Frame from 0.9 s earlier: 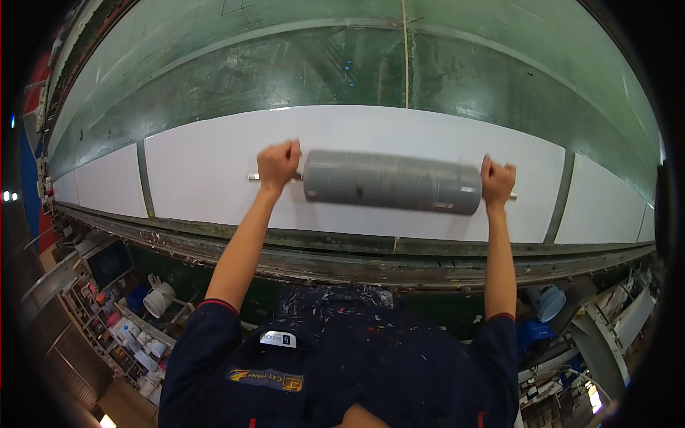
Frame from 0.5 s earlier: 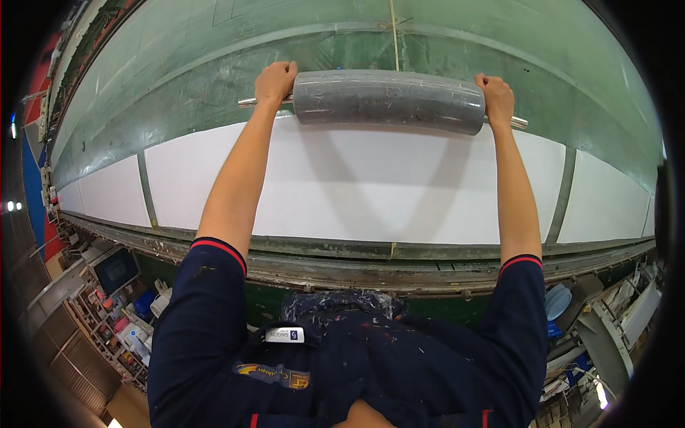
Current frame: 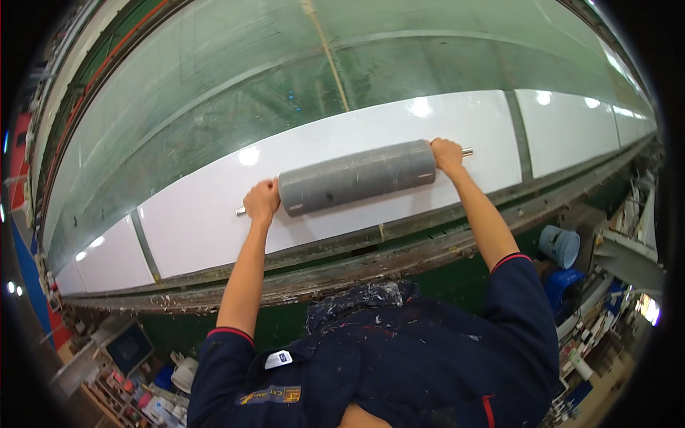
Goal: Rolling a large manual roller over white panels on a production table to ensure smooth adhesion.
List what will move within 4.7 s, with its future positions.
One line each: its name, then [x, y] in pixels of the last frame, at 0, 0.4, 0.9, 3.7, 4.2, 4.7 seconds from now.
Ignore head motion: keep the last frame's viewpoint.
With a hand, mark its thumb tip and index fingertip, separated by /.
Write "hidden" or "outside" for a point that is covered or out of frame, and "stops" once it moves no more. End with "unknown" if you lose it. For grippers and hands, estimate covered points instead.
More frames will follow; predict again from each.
large gray roller with metal handles: [358, 177] [367, 235] [383, 228] [458, 211] stops
left hand: [277, 177]/[273, 191] [290, 238]/[286, 245] [299, 245]/[295, 249] unknown
right hand: [428, 142]/[439, 152] [434, 207]/[442, 213] [445, 204]/[450, 207] [506, 189]/[507, 193] [506, 189]/[507, 193] [512, 190]/[512, 196]

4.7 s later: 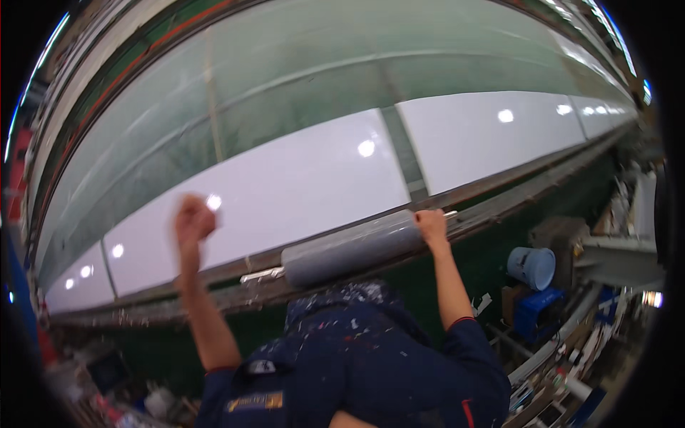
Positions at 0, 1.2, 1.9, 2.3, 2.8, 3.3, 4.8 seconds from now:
large gray roller with metal handles: [353, 247] [308, 130] [329, 201] [340, 245] [389, 232] [432, 204] [435, 221]
left hand: [198, 226]/[200, 233] [223, 139]/[227, 147] [251, 211]/[250, 233] [257, 255]/[254, 267] [303, 237]/[297, 253] [344, 204]/[340, 220] [365, 232]/[356, 244]
right hand: [413, 215]/[417, 221] [367, 84]/[376, 92] [390, 159]/[398, 171] [403, 210]/[410, 217] [451, 201]/[453, 207] [477, 165]/[482, 174] [487, 198]/[487, 194]

